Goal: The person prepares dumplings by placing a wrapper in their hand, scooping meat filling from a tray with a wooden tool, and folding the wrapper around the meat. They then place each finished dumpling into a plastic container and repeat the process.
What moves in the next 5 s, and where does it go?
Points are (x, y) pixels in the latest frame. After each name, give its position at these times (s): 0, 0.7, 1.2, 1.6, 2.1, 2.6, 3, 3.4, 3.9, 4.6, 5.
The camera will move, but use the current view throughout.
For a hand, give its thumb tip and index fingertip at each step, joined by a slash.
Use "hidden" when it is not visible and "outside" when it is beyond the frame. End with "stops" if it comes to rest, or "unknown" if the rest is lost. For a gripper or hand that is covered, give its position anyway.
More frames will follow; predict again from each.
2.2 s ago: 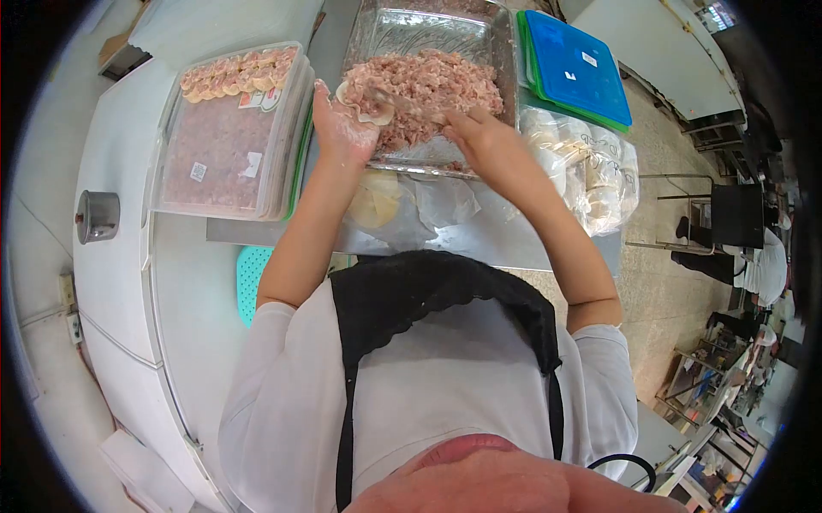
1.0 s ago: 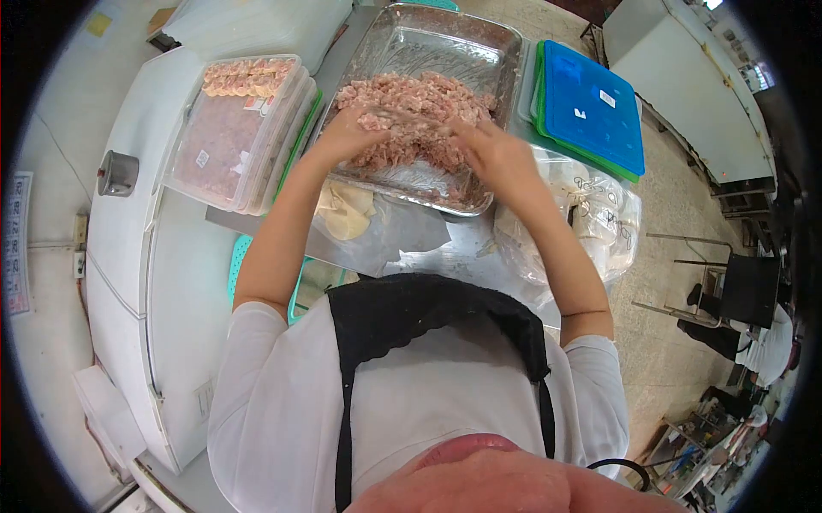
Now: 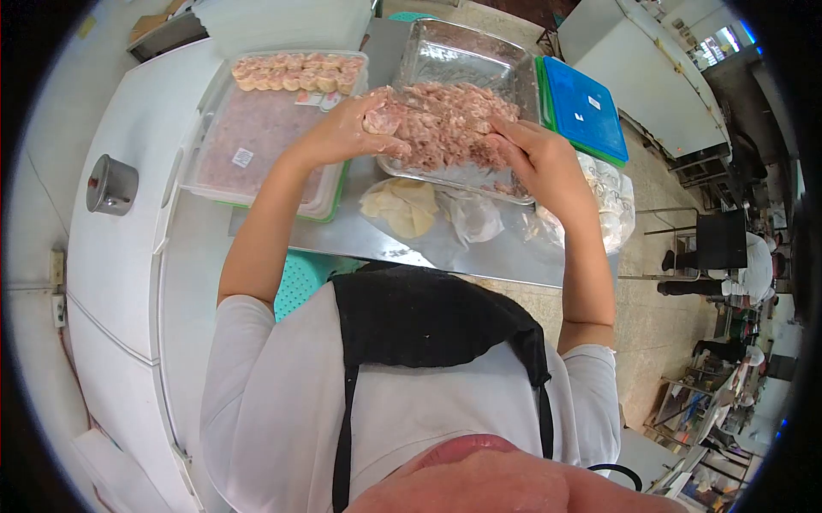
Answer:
wooden spatula: (456, 113) (475, 159) (468, 158) (499, 148) (497, 189) (535, 176) (524, 171) (503, 188) (421, 165) (475, 141) (488, 134)
dumpling wrapper with meat filling: (381, 119) (227, 81) stops
dumpling wrapper with meat filling: hidden hidden hidden hidden hidden (428, 205) (431, 190) (417, 193) (403, 203) (425, 118) (456, 116)
left hand: (400, 141)/(395, 105) (224, 87)/(217, 63) (224, 82)/(226, 61) (235, 72)/(237, 58) (428, 188)/(433, 172) (429, 206)/(429, 199) (417, 181)/(419, 182) (404, 178)/(404, 177) (376, 179)/(396, 180) (390, 93)/(425, 91) (424, 79)/(457, 89)
right hand: (490, 142)/(486, 121) (479, 185)/(480, 177) (468, 186)/(471, 170) (524, 163)/(528, 163) (528, 183)/(530, 186) (552, 175)/(549, 174) (540, 175)/(540, 177) (528, 189)/(530, 193) (441, 175)/(445, 175) (503, 157)/(504, 153) (519, 156)/(514, 142)

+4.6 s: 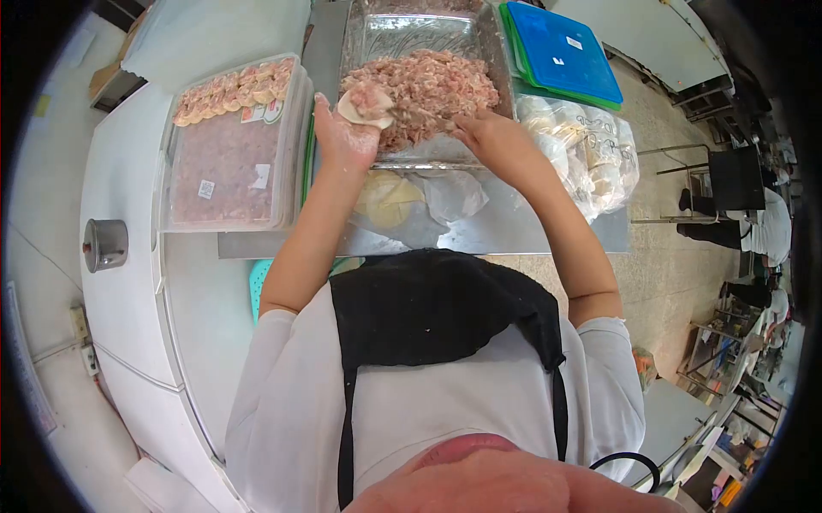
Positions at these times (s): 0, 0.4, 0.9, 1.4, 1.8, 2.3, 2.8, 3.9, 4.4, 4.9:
wooden spatula: (424, 118) (430, 109) (458, 105) (444, 102) (465, 118) (357, 117) (352, 145) (433, 142) (514, 81) (484, 159)
dumpling wrapper with meat filling: (366, 105) (394, 96) (417, 102) (400, 106) (399, 115) (291, 127) (182, 140) (268, 109) (275, 106) (275, 106)
left hand: (320, 90)/(361, 75) (344, 67)/(389, 65) (440, 118)/(434, 81) (425, 108)/(410, 88) (429, 131)/(426, 86) (312, 152)/(309, 111) (189, 154)/(186, 128) (265, 112)/(270, 76) (331, 124)/(332, 107) (405, 190)/(403, 180)
right hand: (459, 130)/(461, 124) (472, 126)/(466, 111) (502, 120)/(484, 110) (486, 116)/(475, 99) (509, 135)/(494, 123) (408, 138)/(405, 110) (371, 165)/(376, 144) (457, 170)/(458, 166) (538, 81)/(541, 83) (509, 162)/(512, 163)

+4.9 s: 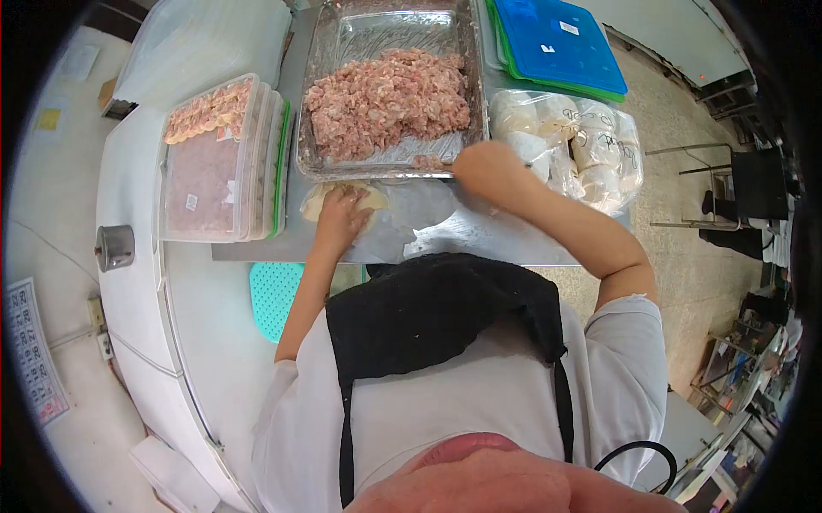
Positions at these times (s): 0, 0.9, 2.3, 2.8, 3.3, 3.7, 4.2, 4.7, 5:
wooden spatula: (441, 165) (449, 161) (343, 135) (350, 129) (337, 112) (352, 129) (380, 128) (278, 132) (215, 185)
dumpling wrapper with meat filling: (360, 199) (329, 196) (296, 143) (310, 119) (269, 125) (317, 133) (322, 136) (231, 168) (211, 176)
left hand: (364, 200)/(363, 190) (327, 199)/(332, 193) (272, 139)/(287, 121) (262, 111)/(307, 89) (265, 125)/(267, 92) (335, 142)/(333, 108) (354, 145)/(341, 98) (251, 182)/(245, 139) (228, 198)/(224, 163)
right hand: (468, 168)/(474, 169) (481, 147)/(487, 151) (367, 136)/(371, 153) (388, 137)/(388, 124) (368, 98)/(369, 90) (391, 134)/(387, 122) (435, 141)/(428, 122) (316, 153)/(323, 120) (238, 203)/(238, 175)

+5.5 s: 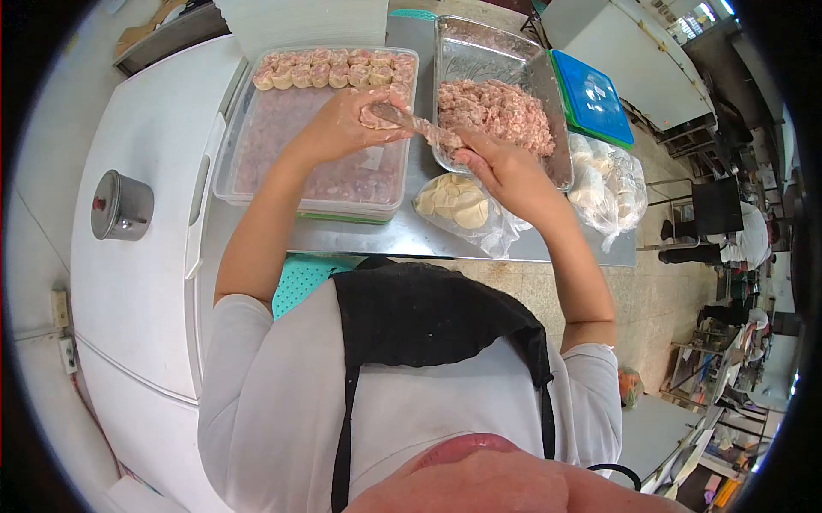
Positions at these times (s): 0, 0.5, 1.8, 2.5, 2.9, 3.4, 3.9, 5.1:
wooden spatula: (424, 128) (547, 167) (505, 163) (518, 133) (514, 132) (528, 127) (571, 131) (564, 143)
dumpling wrapper with meat filling: (380, 115) (361, 89) (382, 93) stops
dumpling wrapper with meat filling: hidden hidden (473, 196) (514, 166) (489, 111) (498, 110) (544, 119) (536, 137)
left hand: (405, 133)/(403, 101) (362, 103)/(363, 66) (483, 205)/(482, 193) (502, 134)/(512, 142) (449, 79)/(476, 82) (461, 79)/(499, 91) (546, 127)/(543, 90) (546, 159)/(546, 129)
right hand: (467, 154)/(464, 132) (557, 199)/(553, 190) (524, 160)/(520, 166) (541, 140)/(532, 156) (528, 144)/(522, 138) (558, 151)/(555, 138) (592, 147)/(582, 158) (593, 158)/(583, 144)

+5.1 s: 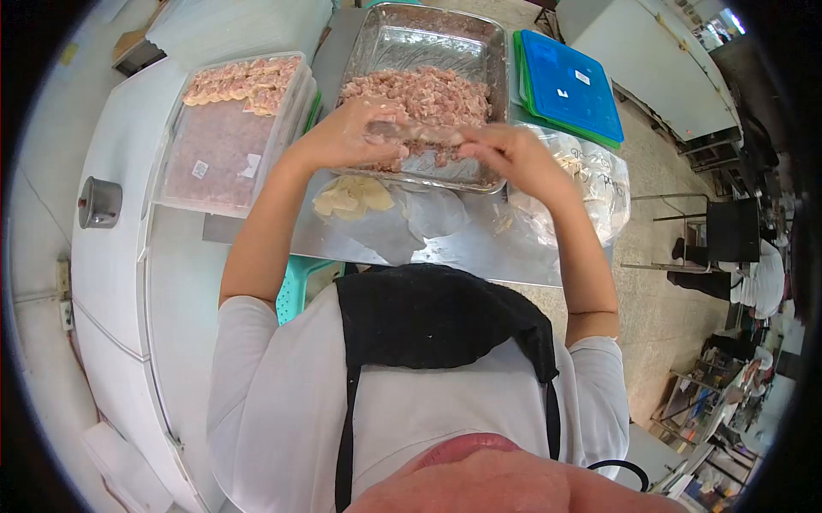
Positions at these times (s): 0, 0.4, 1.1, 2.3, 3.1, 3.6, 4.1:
wooden spatula: (424, 133) (333, 109) (410, 147) (428, 128) (387, 171) (375, 165) (388, 159)
dumpling wrapper with meat filling: (381, 131) (279, 131) (231, 107) (244, 106) stops
dumpling wrapper with meat filling: hidden hidden hidden (369, 196) (357, 195) (346, 197) (358, 186)
left hand: (398, 156)/(409, 118) (295, 155)/(303, 110) (232, 117)/(227, 84) (370, 195)/(366, 191) (344, 182)/(351, 182) (345, 194)/(351, 183) (338, 169)/(358, 170)
right hand: (469, 149)/(465, 132) (372, 135)/(377, 105) (421, 170)/(428, 159) (456, 138)/(459, 140) (415, 172)/(421, 171) (396, 162)/(410, 171) (402, 158)/(413, 165)

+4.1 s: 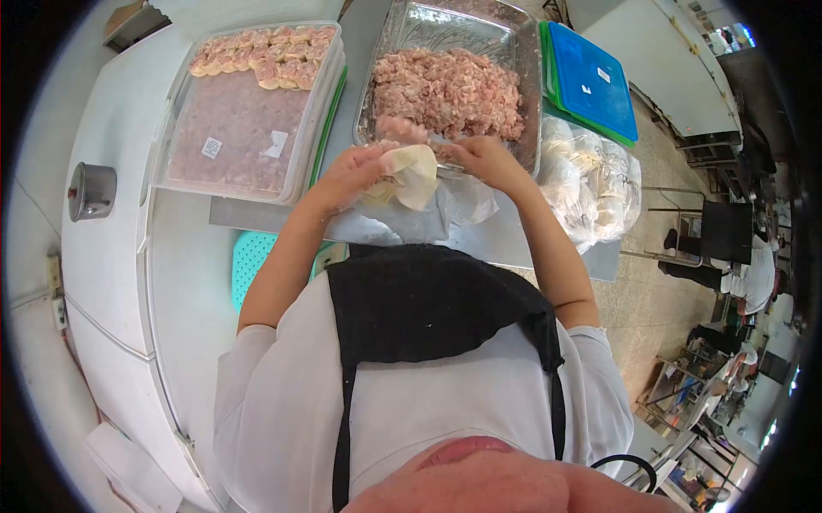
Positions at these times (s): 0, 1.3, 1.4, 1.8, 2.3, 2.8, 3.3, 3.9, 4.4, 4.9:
wooden spatula: (430, 145) (458, 98) (466, 104) (522, 120) (493, 102) (478, 130) (380, 106) (429, 170) (460, 166) (476, 167)
dumpling wrapper with meat filling: (411, 174) (408, 76) (419, 72) (478, 93) (434, 88) (434, 112) (276, 130) (224, 83) (252, 76) (252, 78)
left hand: (393, 155)/(409, 157) (367, 46)/(408, 46) (376, 44)/(416, 46) (505, 112)/(507, 74) (467, 102)/(451, 93) (462, 137)/(465, 91) (303, 157)/(314, 110) (227, 94)/(220, 64) (256, 74)/(251, 45) (424, 200)/(431, 189)
right hand: (448, 145)/(453, 152) (506, 134)/(503, 112) (509, 128)/(504, 109) (547, 134)/(528, 129) (530, 122)/(520, 102) (533, 160)/(520, 142) (437, 143)/(442, 118) (440, 206)/(445, 189) (484, 187)/(488, 188) (516, 168)/(515, 170)

